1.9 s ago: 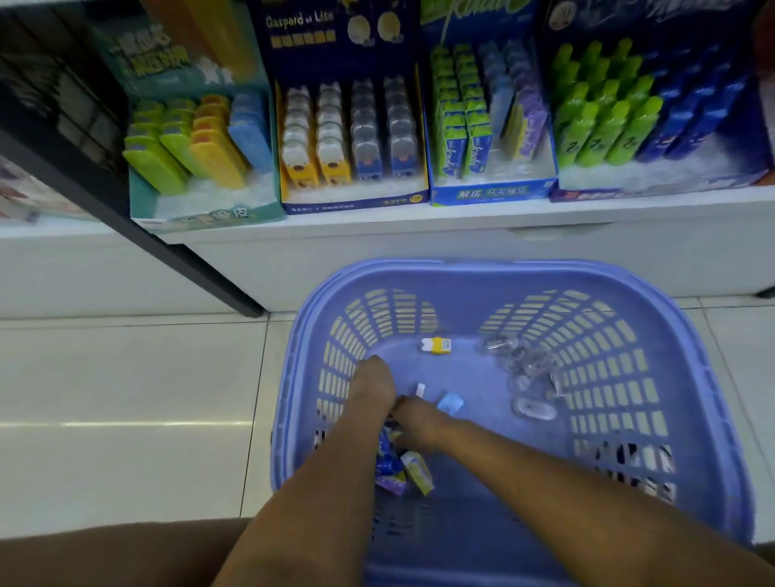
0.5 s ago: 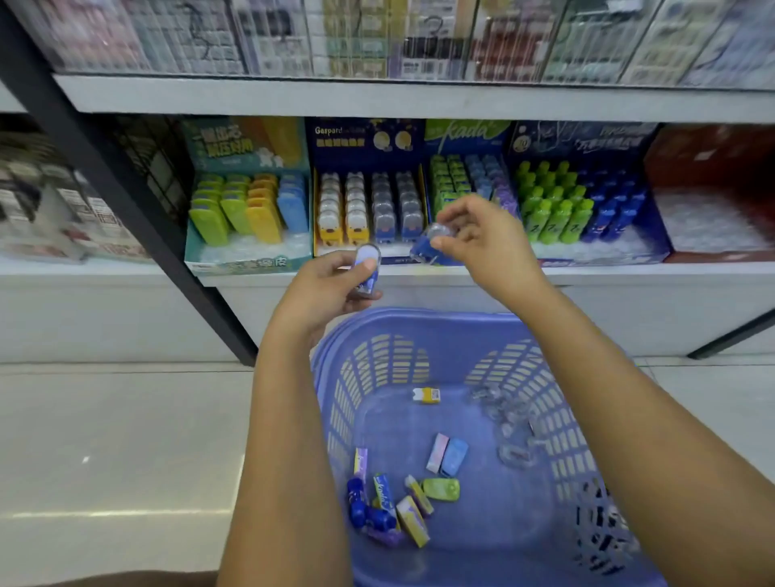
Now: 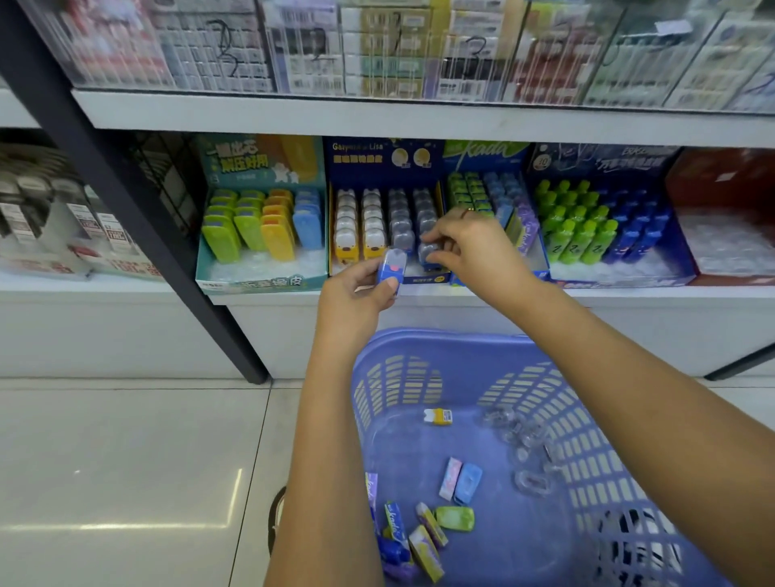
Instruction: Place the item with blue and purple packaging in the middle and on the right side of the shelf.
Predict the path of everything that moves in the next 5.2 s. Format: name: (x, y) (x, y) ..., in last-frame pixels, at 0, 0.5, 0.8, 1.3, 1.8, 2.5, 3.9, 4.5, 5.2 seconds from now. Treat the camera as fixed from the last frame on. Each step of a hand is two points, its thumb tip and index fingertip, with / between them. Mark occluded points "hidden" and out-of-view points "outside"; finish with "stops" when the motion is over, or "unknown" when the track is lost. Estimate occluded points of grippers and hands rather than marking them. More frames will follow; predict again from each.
blue eraser with clear cap: (391, 270) (389, 260) (401, 259) stops
pink and blue Kada eraser: (451, 478) (451, 478) (451, 478) (451, 478) (451, 478) (454, 479) (519, 291) (535, 217) (511, 219)
purple and yellow Kada eraser: (372, 489) (372, 489) (372, 489) (372, 489) (372, 489) hidden (453, 341) (472, 281) (488, 274)
left hand: (392, 279)/(388, 253) (391, 270)/(384, 249) (401, 269)/(393, 247) (390, 290)/(380, 262) (392, 287)/(382, 263) (413, 507)/(399, 492) (469, 313)/(474, 329) (471, 266)/(479, 265) (495, 266)/(502, 257)
right hand: (432, 253)/(428, 236) (434, 244)/(440, 236) (419, 248)/(412, 223) (409, 249)/(411, 237) (410, 246)/(409, 234) (470, 479)/(443, 453) (510, 281)/(505, 290) (540, 209)/(540, 190) (511, 214)/(508, 202)

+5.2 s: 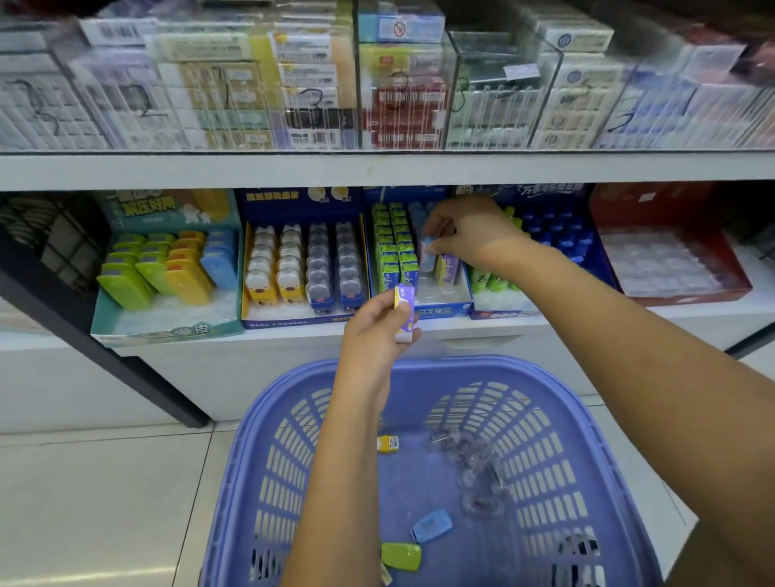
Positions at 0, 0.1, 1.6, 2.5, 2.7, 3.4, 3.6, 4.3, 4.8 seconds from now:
purple and yellow Kada eraser: (404, 311) (408, 311) (451, 273) (451, 273) (451, 273) (451, 273) (451, 273) hidden hidden
purple and yellow Kada eraser: (376, 573) (376, 573) (376, 573) (376, 573) (383, 575) (412, 481) (419, 466) (456, 284) (455, 277)
purple and yellow Kada eraser: outside outside outside outside outside outside outside (379, 326) (389, 299)
left hand: (409, 303)/(415, 294) (410, 304)/(411, 291) (394, 358)/(403, 345) outside/(352, 569) outside/(355, 567) outside/(391, 563) (385, 586)/(388, 556) (366, 333)/(388, 335) (386, 310)/(395, 312)
right hand: (430, 245)/(428, 233) (427, 251)/(426, 240) (433, 315)/(430, 290) (372, 550)/(376, 542) (371, 564)/(375, 546) (408, 477)/(424, 487) (419, 456)/(425, 466) (463, 280)/(461, 266) (457, 277)/(460, 265)

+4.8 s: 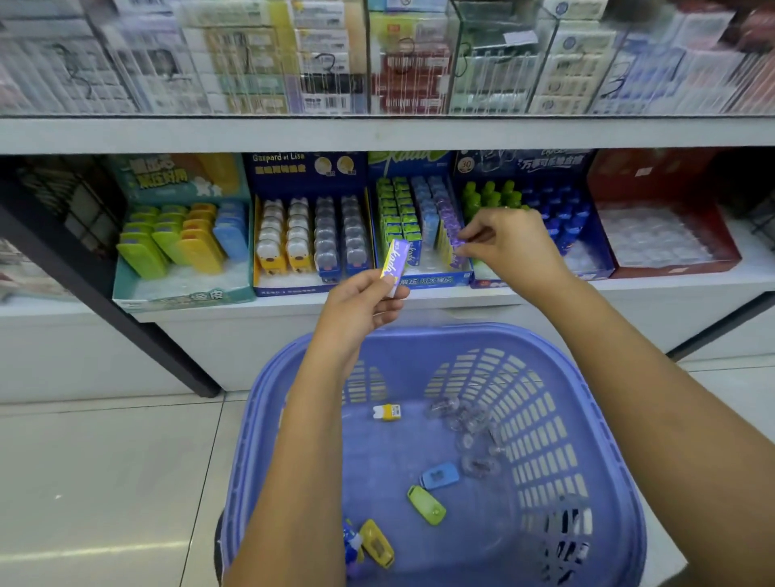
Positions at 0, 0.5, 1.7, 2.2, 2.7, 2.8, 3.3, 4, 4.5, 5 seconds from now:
purple and yellow Kada eraser: (394, 266) (424, 265) (480, 197) (435, 224) (433, 238) stops
small yellow and white eraser: (386, 411) (386, 411) (386, 411) (386, 411) (386, 411) (386, 411) (386, 411) (401, 401) (415, 392) (346, 249)
flat yellow eraser case: (377, 542) (377, 542) (377, 542) (377, 542) (377, 542) (377, 542) (377, 542) (384, 535) (411, 448) (290, 318)
left hand: (391, 276)/(400, 278) (416, 280)/(425, 275) (420, 300)/(413, 257) (421, 301)/(414, 258) (408, 291)/(413, 280) (399, 318)/(404, 321) (368, 495)/(373, 463) (374, 544)/(364, 519) (402, 455)/(397, 453) (297, 310)/(310, 301)
right hand: (459, 246)/(462, 235) (456, 238)/(454, 233) (498, 182)/(496, 172) (438, 213)/(434, 207) (431, 232)/(428, 223) (421, 263)/(428, 260) (433, 454)/(416, 423) (412, 428)/(400, 408) (414, 387)/(399, 374) (347, 243)/(353, 223)

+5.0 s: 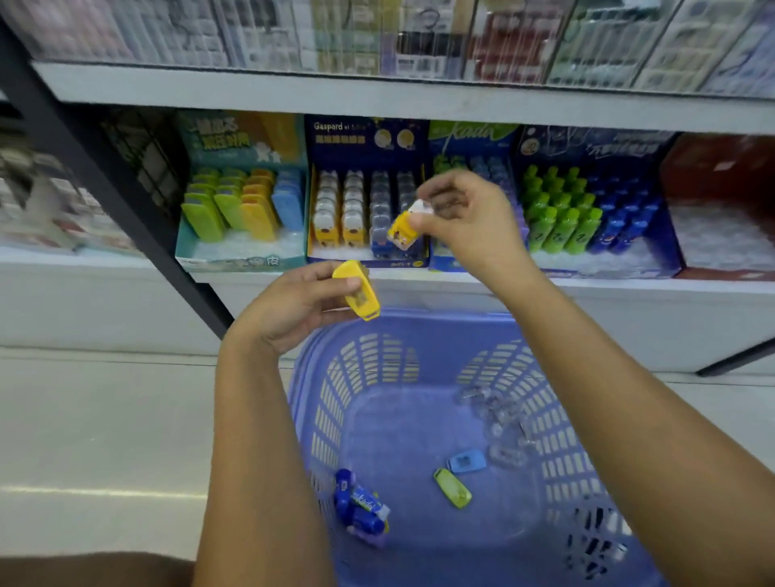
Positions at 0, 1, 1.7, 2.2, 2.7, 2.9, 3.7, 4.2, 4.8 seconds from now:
small yellow and white eraser: (408, 226) (351, 235) hidden hidden (356, 239) stops
flat yellow eraser case: (357, 289) (287, 257) (258, 221) (256, 229) stops
flat lime green eraser case: (453, 488) (453, 488) (453, 488) (453, 488) (453, 488) (453, 488) (453, 488) (440, 453) (474, 267)
blue and green Kada eraser: (369, 502) (369, 502) (369, 502) (369, 502) (369, 502) (369, 502) (369, 502) (384, 484) (420, 292)
left hand: (357, 283)/(368, 275) (283, 246)/(297, 247) (272, 264)/(267, 245) (271, 262)/(266, 245) (269, 262)/(265, 245) (255, 235)/(260, 243) (364, 495)/(368, 473) (379, 489)/(365, 476) (424, 294)/(413, 295)
right hand: (411, 220)/(420, 200) (337, 231)/(332, 207) (260, 223)/(259, 195) (257, 223)/(257, 205) (260, 219)/(253, 198) (297, 233)/(257, 207) (461, 485)/(437, 457) (445, 459)/(447, 453) (477, 272)/(484, 253)

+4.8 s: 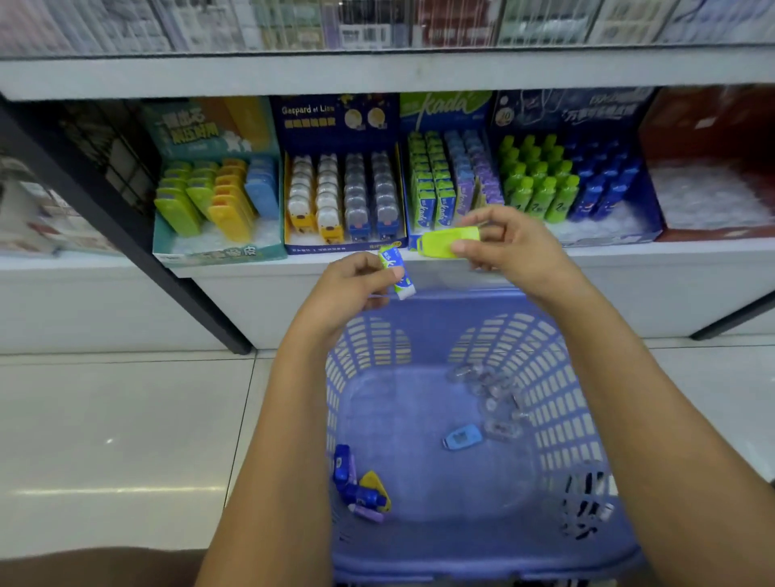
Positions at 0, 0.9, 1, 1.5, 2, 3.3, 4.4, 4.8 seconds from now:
flat lime green eraser case: (448, 242) (195, 210) (199, 211) stops
blue and green Kada eraser: (396, 271) (162, 255) (161, 253) (164, 253) (203, 237) (427, 215) stops
dark blue bottle-shaped eraser: (341, 465) (341, 465) (341, 465) (341, 465) (341, 465) hidden hidden (367, 454)
left hand: (401, 273)/(388, 275) (151, 252)/(169, 258) (156, 258)/(169, 258) (160, 257)/(171, 256) (201, 241)/(211, 239) (423, 274)/(419, 224) unknown
right hand: (451, 248)/(457, 228) (195, 205)/(191, 188) (198, 205)/(193, 191) (198, 199)/(209, 194) (207, 206)/(206, 203) (428, 204)/(430, 196) (405, 496)/(380, 458) (384, 492)/(381, 479)

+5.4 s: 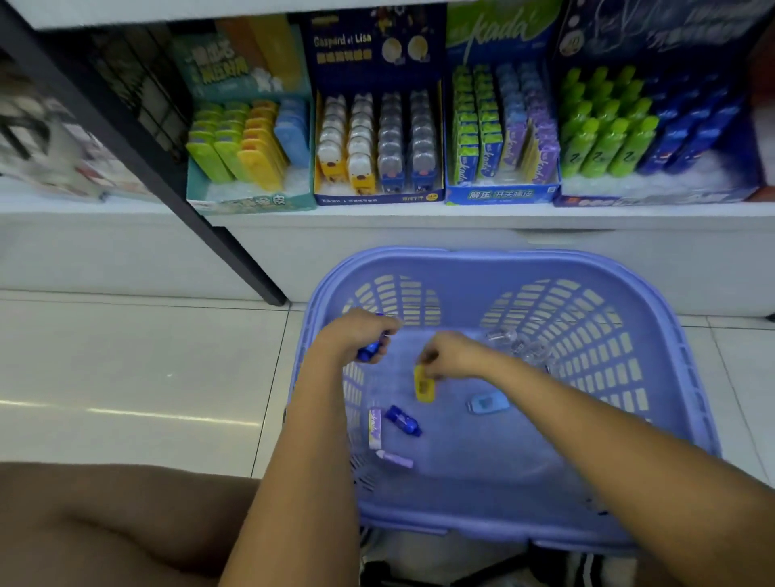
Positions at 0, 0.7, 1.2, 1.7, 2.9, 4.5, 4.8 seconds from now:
flat yellow eraser case: (424, 382) (332, 199) (259, 178) stops
dark blue bottle-shaped eraser: (371, 345) (300, 243) (233, 251) (240, 245) (477, 176) (683, 148) (714, 155)
left hand: (401, 324)/(395, 332) (323, 206)/(331, 212) (210, 213)/(231, 225) (211, 217)/(243, 219) (465, 193)/(468, 163) (539, 245)/(544, 232) (411, 387)/(402, 370)
right hand: (425, 370)/(418, 364) (339, 201)/(339, 169) (266, 174)/(252, 150) (260, 172)/(254, 163) (480, 174)/(488, 150) (668, 172)/(688, 147) (472, 348)/(467, 320)

